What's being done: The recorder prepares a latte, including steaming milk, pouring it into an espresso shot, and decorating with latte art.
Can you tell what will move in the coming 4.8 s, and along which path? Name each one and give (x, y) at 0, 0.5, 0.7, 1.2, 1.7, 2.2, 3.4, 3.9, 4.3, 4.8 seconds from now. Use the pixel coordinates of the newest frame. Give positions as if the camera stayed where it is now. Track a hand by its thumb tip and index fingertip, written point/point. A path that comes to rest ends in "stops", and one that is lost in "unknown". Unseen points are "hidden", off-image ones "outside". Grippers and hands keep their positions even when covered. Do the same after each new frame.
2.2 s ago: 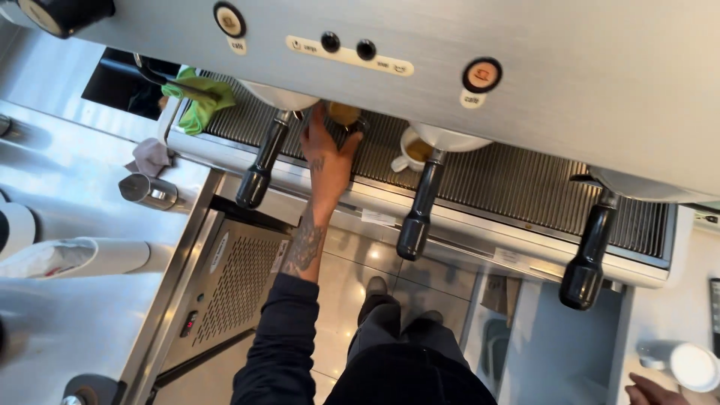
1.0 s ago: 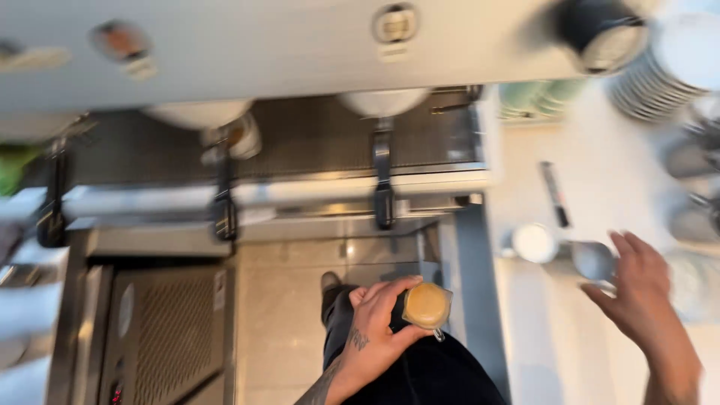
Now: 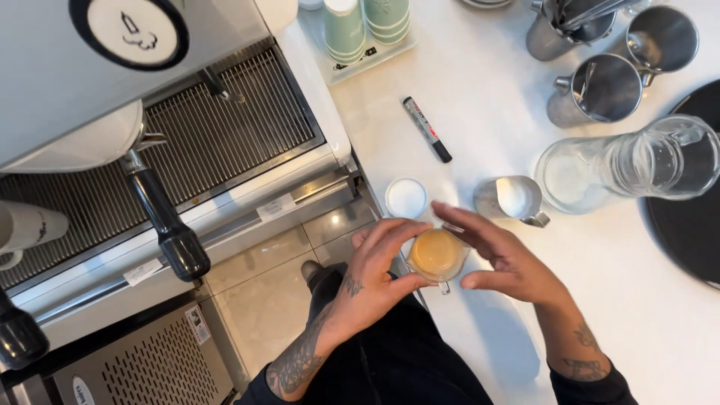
small glass espresso jug: (436, 255) (446, 214) (444, 203) (435, 192) (430, 191) (429, 196) (426, 211) (428, 190) (448, 193) (460, 258)
left hand: (432, 285)/(423, 226) (418, 258)/(392, 202) (397, 246)/(375, 208) (389, 245)/(379, 227) (387, 242)/(380, 228) (386, 240)/(380, 227) (387, 241)/(377, 225) (386, 244)/(376, 227) (388, 246)/(377, 227) (391, 251)/(381, 228)
right hand: (464, 285)/(450, 210) (443, 247)/(448, 190) (440, 231)/(447, 180) (436, 219)/(442, 170) (431, 219)/(436, 170) (432, 224)/(437, 176) (430, 240)/(433, 189) (429, 217)/(436, 170) (448, 218)/(464, 172) (456, 275)/(476, 238)

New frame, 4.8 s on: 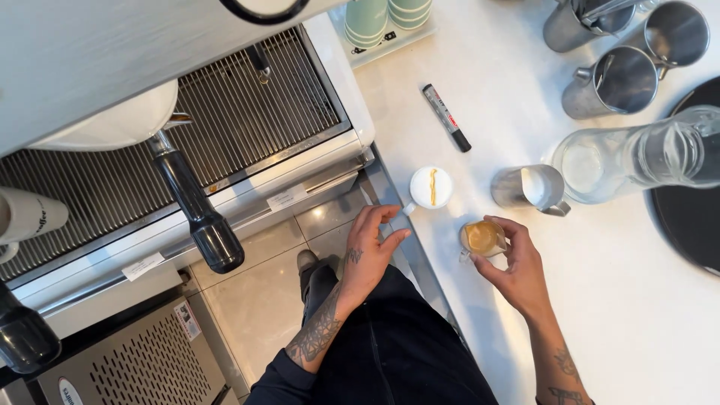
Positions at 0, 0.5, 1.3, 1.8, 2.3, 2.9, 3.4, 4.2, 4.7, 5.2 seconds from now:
white cup of foamed milk: (431, 188) (431, 188) (431, 188) (431, 188) (424, 196) stops
metal latte art pen: hidden hidden hidden (416, 265) (475, 192) (452, 179) (448, 189) (456, 190) (452, 200) (454, 209)
left hand: (409, 233)/(398, 210) (335, 221)/(315, 199) (287, 187)/(293, 174) (392, 258)/(385, 236) (410, 230)/(395, 177) (418, 231)/(397, 182) stops
right hand: (472, 257)/(492, 221) (507, 259)/(522, 237) (351, 264)/(351, 255) (420, 237)/(419, 223) (463, 185)/(458, 183) (432, 174)/(432, 177) (428, 185)/(427, 186) (435, 189)/(435, 192) (430, 198)/(431, 201) (434, 201)/(433, 206)

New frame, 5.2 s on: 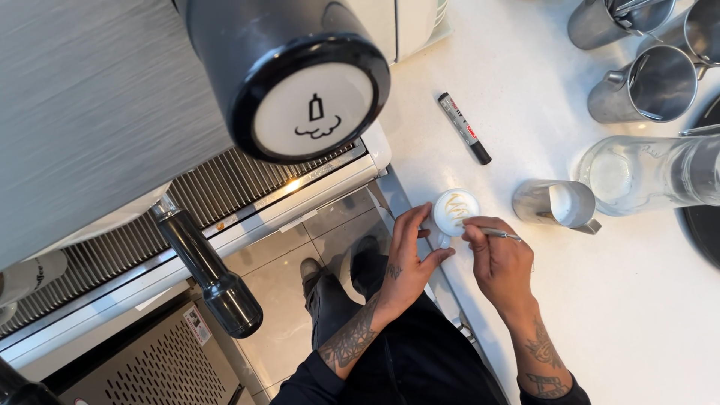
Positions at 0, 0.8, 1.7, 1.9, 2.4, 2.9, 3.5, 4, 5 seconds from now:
white cup of foamed milk: (456, 213) (456, 213) (477, 223) (531, 239) outside outside outside outside outside
metal latte art pen: (495, 233) (499, 198) (654, 355) (670, 389) outside outside outside outside outside
left hand: (451, 252)/(430, 203) (461, 259)/(425, 199) (480, 248)/(461, 208) (526, 267)/(517, 218) outside outside outside outside outside
right hand: (474, 225)/(471, 228) (478, 196)/(475, 200) (646, 347)/(623, 332) (663, 382)/(640, 364) outside outside outside outside outside

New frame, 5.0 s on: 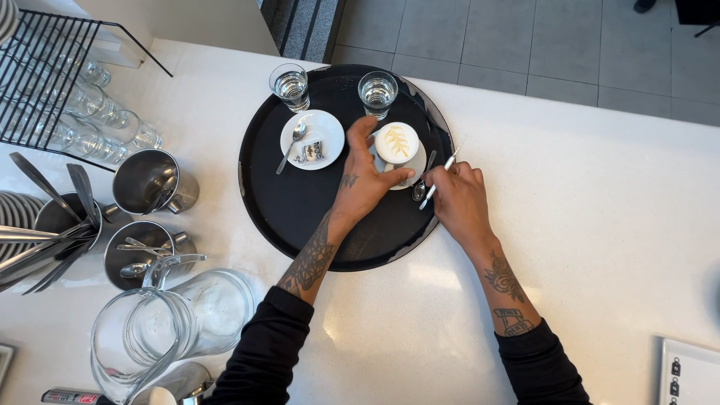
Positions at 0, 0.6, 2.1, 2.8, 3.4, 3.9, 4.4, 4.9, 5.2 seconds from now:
metal latte art pen: (439, 180) (428, 184) (453, 169) outside outside outside stops
small metal teaspoon: (423, 180) (422, 195) (416, 183) (349, 253) stops
left hand: (410, 172)/(372, 123) (337, 202)/(319, 191) (345, 277)/(332, 264) outside outside outside outside outside outside
right hand: (440, 187)/(433, 182) (435, 200)/(424, 201) (440, 175)/(454, 164) outside (166, 375)/(158, 367) (174, 371)/(172, 354) outside/(160, 388) outside (275, 352)/(279, 319)

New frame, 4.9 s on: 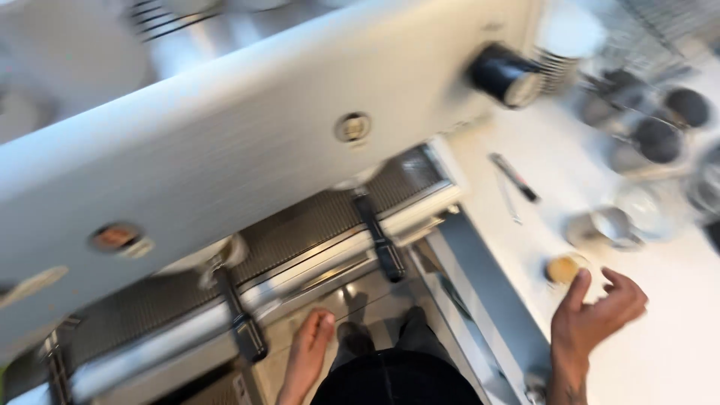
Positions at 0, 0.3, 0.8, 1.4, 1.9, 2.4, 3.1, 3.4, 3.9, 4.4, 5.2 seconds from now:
steel milk pitcher: (600, 228) (600, 228) (560, 213) outside outside outside outside outside outside outside outside
left hand: (324, 320)/(326, 325) (399, 325)/(397, 330) (440, 331)/(441, 325) outside outside outside outside outside outside outside outside
right hand: (580, 277)/(601, 278) (618, 251)/(647, 236) (579, 233)/(584, 238) outside outside/(0, 357) outside outside outside outside outside outside

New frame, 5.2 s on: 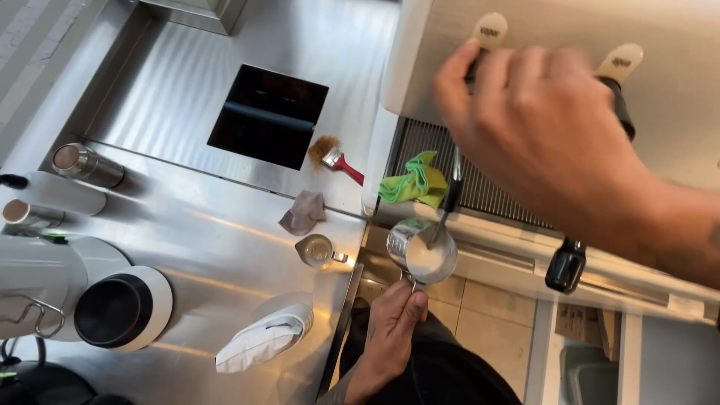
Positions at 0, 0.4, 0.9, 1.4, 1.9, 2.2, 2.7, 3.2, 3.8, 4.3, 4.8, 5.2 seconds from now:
steel milk pitcher: (423, 250) (424, 251) (427, 251) (418, 245) (413, 272) (387, 271) (373, 270) (413, 287) outside outside outside outside
green cloth: (413, 182) (413, 182) (413, 182) (413, 182) (451, 178) (405, 226) (431, 197) (455, 146) (455, 146) hidden hidden hidden
steam wand: (452, 196) (452, 196) (452, 196) (452, 196) (452, 196) (455, 181) (461, 166) (471, 133) (471, 133) hidden hidden hidden
left hand: (420, 297)/(420, 316) (421, 295)/(421, 316) (425, 292)/(422, 314) (416, 288)/(414, 310) (404, 303)/(403, 326) (382, 303)/(380, 328) (364, 313)/(364, 338) (398, 323)/(391, 348) outside outside outside outside
right hand: (497, 139)/(460, 70) (515, 121)/(464, 91) (518, 128)/(472, 87) (473, 128)/(477, 112) (452, 189)/(450, 173) (435, 229)/(428, 211) (428, 222)/(449, 188) (456, 202)/(488, 169) outside outside outside outside

